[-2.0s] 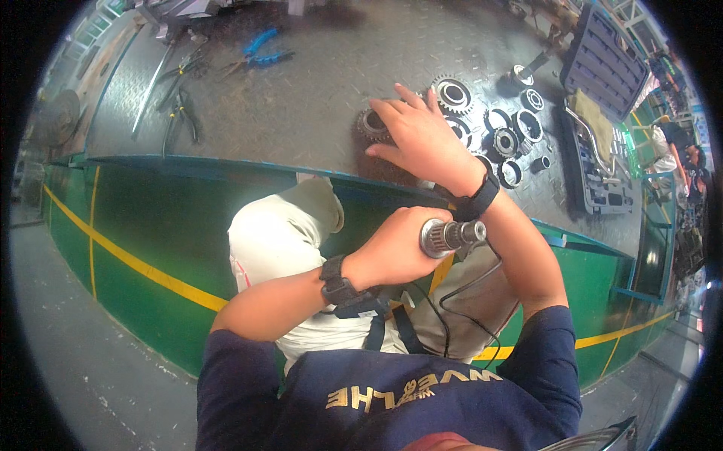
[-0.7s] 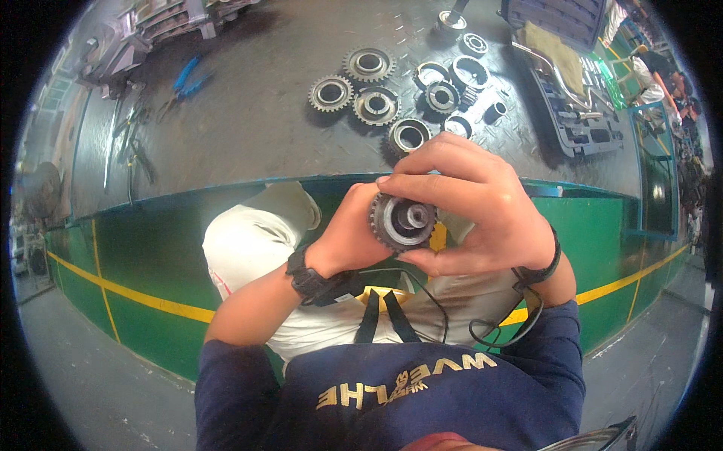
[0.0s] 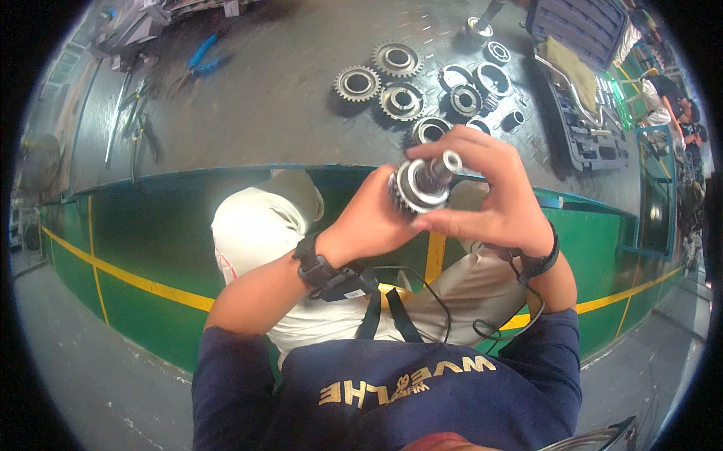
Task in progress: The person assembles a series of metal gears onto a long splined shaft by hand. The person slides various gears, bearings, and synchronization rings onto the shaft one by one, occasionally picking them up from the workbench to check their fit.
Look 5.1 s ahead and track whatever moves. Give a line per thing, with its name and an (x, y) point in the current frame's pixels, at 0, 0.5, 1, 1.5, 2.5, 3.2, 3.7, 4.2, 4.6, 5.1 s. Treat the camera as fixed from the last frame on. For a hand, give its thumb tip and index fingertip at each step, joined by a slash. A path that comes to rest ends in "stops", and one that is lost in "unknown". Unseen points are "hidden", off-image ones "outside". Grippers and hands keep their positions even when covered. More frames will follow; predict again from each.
splined main shaft: (436, 171) (369, 137) (396, 156) (397, 150) (433, 174) (423, 159) (422, 157) (419, 151) (417, 148) (413, 154)
small helical gear: (413, 191) (366, 167) (387, 179) (387, 174) (413, 194) (405, 181) (403, 180) (401, 177) stops
brass synchronizer ring: (477, 127) (477, 127) (477, 127) (484, 129) (427, 187) (417, 173) stops
left hand: (443, 219)/(442, 193) (420, 176)/(410, 162) (417, 190)/(395, 162) (412, 187)/(386, 160) (445, 212)/(448, 190) (441, 198)/(439, 172) (433, 194)/(434, 178) (429, 195)/(430, 174) (425, 191)/(431, 170) (422, 191)/(426, 173)
right hand: (427, 226)/(418, 158) (470, 171)/(490, 166) (447, 80)/(456, 71) (473, 145)/(490, 126) (438, 217)/(426, 159) (418, 212)/(417, 148) (412, 204)/(414, 152) (409, 200)/(417, 146) (409, 191)/(413, 143) (408, 200)/(409, 151)

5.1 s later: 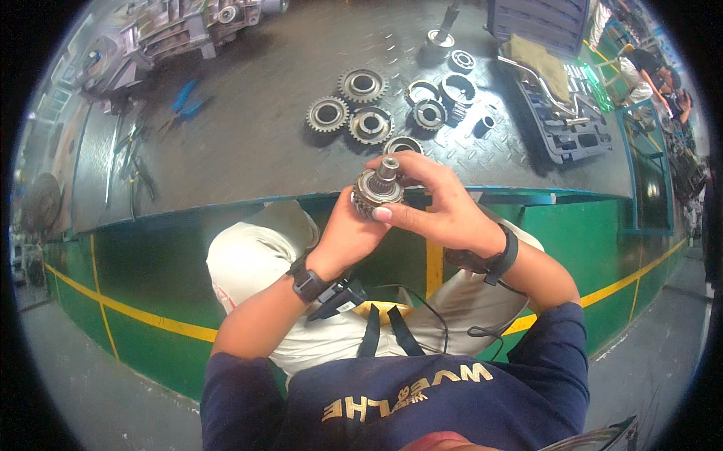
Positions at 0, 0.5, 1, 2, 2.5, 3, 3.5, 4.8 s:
splined main shaft: (385, 174) (392, 173) (389, 172) (382, 174) (404, 182) (411, 187) (427, 176) (420, 184)
small helical gear: (374, 197) (378, 198) (376, 198) (369, 201) (383, 204) (395, 204) (394, 206) (391, 208)
brass synchronizer ring: (380, 188) (382, 187) (381, 189) (373, 190) (392, 194) (403, 195) stops
dark splined synchronizer hub: (428, 114) (428, 114) (428, 114) (431, 114) (406, 168) (402, 177) (393, 193) (426, 163)
left hand: (398, 208)/(400, 191) (396, 213)/(403, 193) (399, 211)/(400, 185) (400, 208)/(381, 191) (405, 214)/(401, 200) (411, 215)/(406, 205) (409, 219)/(406, 208) (411, 220)/(411, 203)
right hand: (380, 219)/(378, 172) (380, 218)/(380, 168) (383, 220)/(378, 169) (431, 133)/(434, 94) (428, 193)/(406, 141) (429, 199)/(402, 148) (417, 216)/(394, 161) (463, 165)/(417, 132)

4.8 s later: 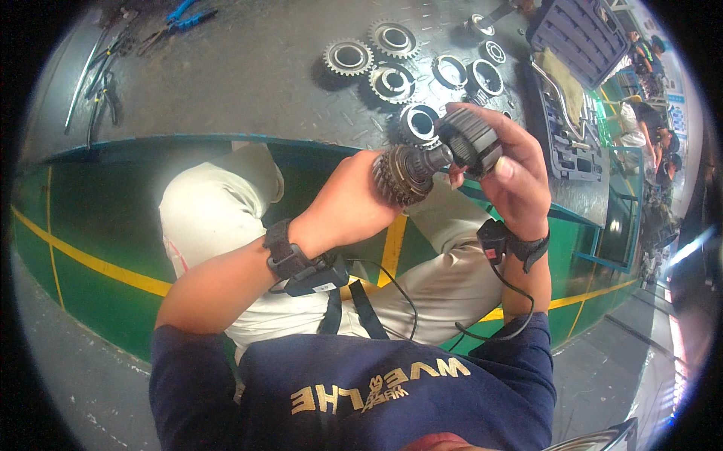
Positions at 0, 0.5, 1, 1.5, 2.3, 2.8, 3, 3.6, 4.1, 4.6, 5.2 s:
splined main shaft: (432, 160) (431, 164) (426, 167) (452, 169) (452, 163) (427, 155) (415, 183) (381, 187) (409, 156) (416, 147) hidden
small helical gear: (393, 178) (394, 181) (395, 179) (401, 183) (401, 180) (397, 192) (394, 192) (384, 189) (377, 187) (381, 176) (391, 175)
dark splined synchronizer hub: (470, 141) (507, 138) (454, 161) (421, 177) (454, 171) (467, 158) (471, 177) (394, 189) (403, 162) (408, 155) (413, 162)
input shaft with gear and bearing: (482, 24) (482, 24) (482, 24) (482, 24) (482, 24) (482, 24) (482, 24) (482, 24) (478, 27) (515, 60) (495, 117)
left hand: (414, 197)/(415, 178) (415, 199)/(415, 179) (414, 198)/(418, 178) (414, 202)/(415, 184) (435, 207)/(443, 182) (448, 202)/(438, 158) (436, 225)/(434, 176) (407, 217)/(406, 186) (417, 188)/(401, 161) (424, 192)/(409, 157) (423, 187)/(421, 167)
right hand: (514, 156)/(455, 105) (511, 174)/(492, 92) (446, 209)/(438, 108) (425, 219)/(414, 143) (424, 222)/(426, 137) (431, 215)/(428, 122) (425, 233)/(431, 139) (438, 222)/(434, 123) (478, 11)/(496, 22) (549, 46)/(524, 40) (538, 100)/(515, 75)

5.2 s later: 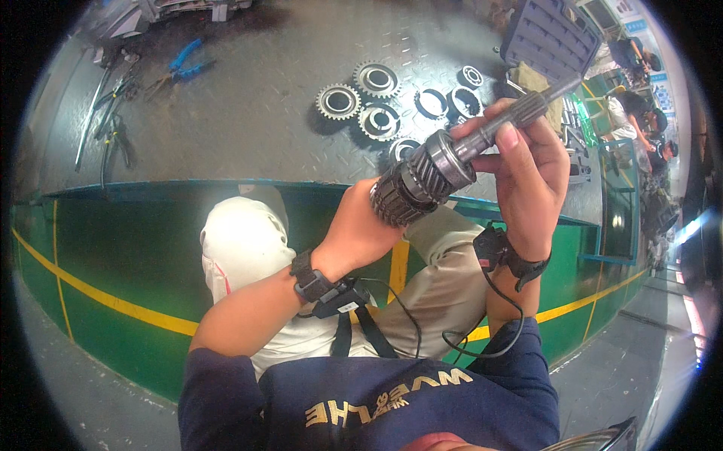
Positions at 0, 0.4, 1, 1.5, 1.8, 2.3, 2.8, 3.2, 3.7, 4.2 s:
splined main shaft: hidden hidden (420, 201) (428, 213) (426, 209) (429, 234) (396, 229) (404, 225) (407, 221) (395, 217)
small helical gear: (387, 205) (388, 209) (388, 222) (397, 230) (394, 226) (393, 242) hidden hidden hidden hidden
dark splined synchronizer hub: (404, 193) (403, 197) (409, 209) (418, 219) (416, 215) (418, 235) (392, 230) (396, 228) (399, 225) (391, 222)
input shaft with gear and bearing: (469, 147) (462, 160) (549, 130) (524, 136) (519, 135) stops
toothed steel gear: (338, 101) (338, 101) (338, 101) (338, 101) (338, 101) (338, 101) (338, 101) (326, 120) (337, 101) (327, 133)
left hand: (417, 213)/(414, 195) (412, 214)/(413, 196) (420, 236)/(412, 202) (419, 238)/(425, 215) (423, 240)/(422, 213) (414, 256)/(425, 237) (412, 252)/(405, 232) (410, 253)/(410, 230) (411, 246)/(412, 230) (411, 246)/(407, 229)
right hand: (502, 126)/(483, 106) (491, 146)/(477, 116) (577, 127)/(570, 118) (527, 132)/(532, 129) (530, 130)/(544, 126) (372, 128)/(373, 86) (335, 136)/(331, 96) (326, 145)/(325, 113) (336, 112)/(349, 104) (329, 162)/(336, 135)

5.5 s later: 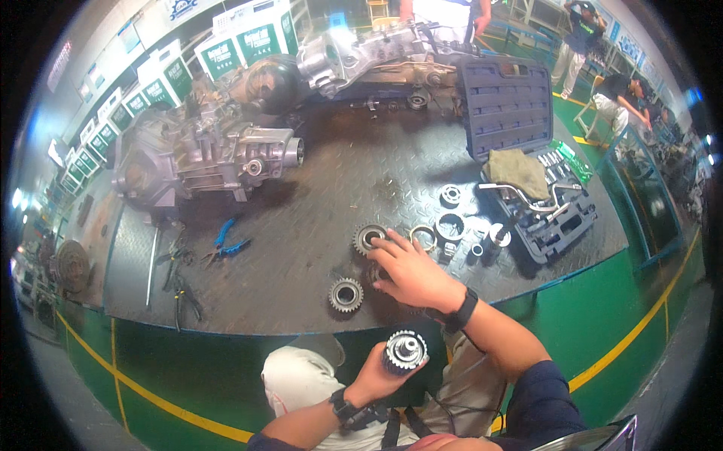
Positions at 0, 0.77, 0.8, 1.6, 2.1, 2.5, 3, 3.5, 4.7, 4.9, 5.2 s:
splined main shaft: (409, 347) (392, 386) (390, 387) (416, 363) (429, 347) (405, 320) (450, 311) hidden hidden hidden hidden
small helical gear: hidden hidden hidden hidden hidden hidden (430, 334) (430, 330) (408, 341) (409, 339) (413, 346)
dark splined synchronizer hub: (406, 351) (386, 384) (385, 384) (416, 364) (426, 350) (404, 328) (444, 320) (440, 320) (404, 332) (405, 330) (407, 339)
input shaft with gear and bearing: (499, 236) (499, 236) (499, 236) (499, 236) (499, 236) (499, 236) (513, 227) (458, 301) (370, 294) (362, 292) (380, 309)
left hand: (425, 365)/(419, 352) (380, 360)/(385, 366) (377, 357)/(383, 365) (423, 376)/(426, 364) (440, 366)/(439, 351) (434, 343)/(420, 328) (457, 341)/(442, 320) (449, 337)/(446, 325) (367, 326)/(390, 287) (336, 312)/(392, 293) (367, 320)/(399, 294)
right hand: (381, 285)/(373, 255) (387, 282)/(378, 250) (386, 282)/(377, 250) (416, 308)/(411, 267) (443, 302)/(435, 266) (515, 237)/(522, 231) (506, 222)/(516, 219) (475, 281)/(466, 267) (387, 356)/(393, 286) (390, 354)/(398, 289) (393, 356)/(411, 288)

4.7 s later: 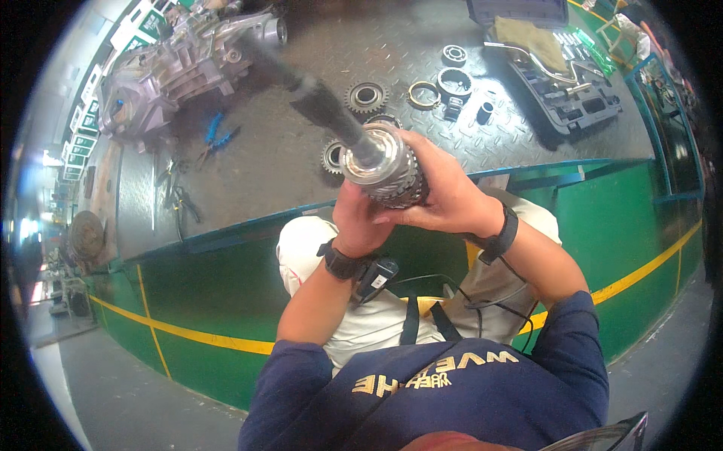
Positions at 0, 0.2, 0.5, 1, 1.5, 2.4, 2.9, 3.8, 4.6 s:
splined main shaft: hidden hidden hidden hidden hidden (411, 133) (402, 126) (399, 143) (416, 166)
small helical gear: (407, 196) (409, 195) (413, 202) (410, 203) (406, 205) (429, 170) (419, 167) (394, 189) (401, 197)
dark splined synchronizer hub: (401, 184) (403, 183) (406, 192) (399, 193) (391, 194) (415, 148) (407, 142) (389, 159) (450, 171)
input shaft with gear and bearing: (354, 135) (345, 136) (366, 151) (348, 195) (325, 180) (279, 159) (297, 158) (291, 164) (291, 164)
left hand: (356, 176)/(383, 138) (323, 170)/(387, 144) (355, 170)/(395, 146) (392, 247)/(359, 140) (373, 199)/(344, 148) (309, 165)/(284, 167) (310, 158)/(281, 158) (427, 193)/(423, 165) (437, 203)/(426, 178)
right hand: (384, 217)/(379, 121) (387, 214)/(386, 124) (391, 216)/(400, 117) (393, 226)/(376, 156) (389, 231)/(384, 136) (400, 188)/(409, 124) (393, 183)/(405, 115) (399, 202)/(390, 120) (428, 196)/(408, 154)

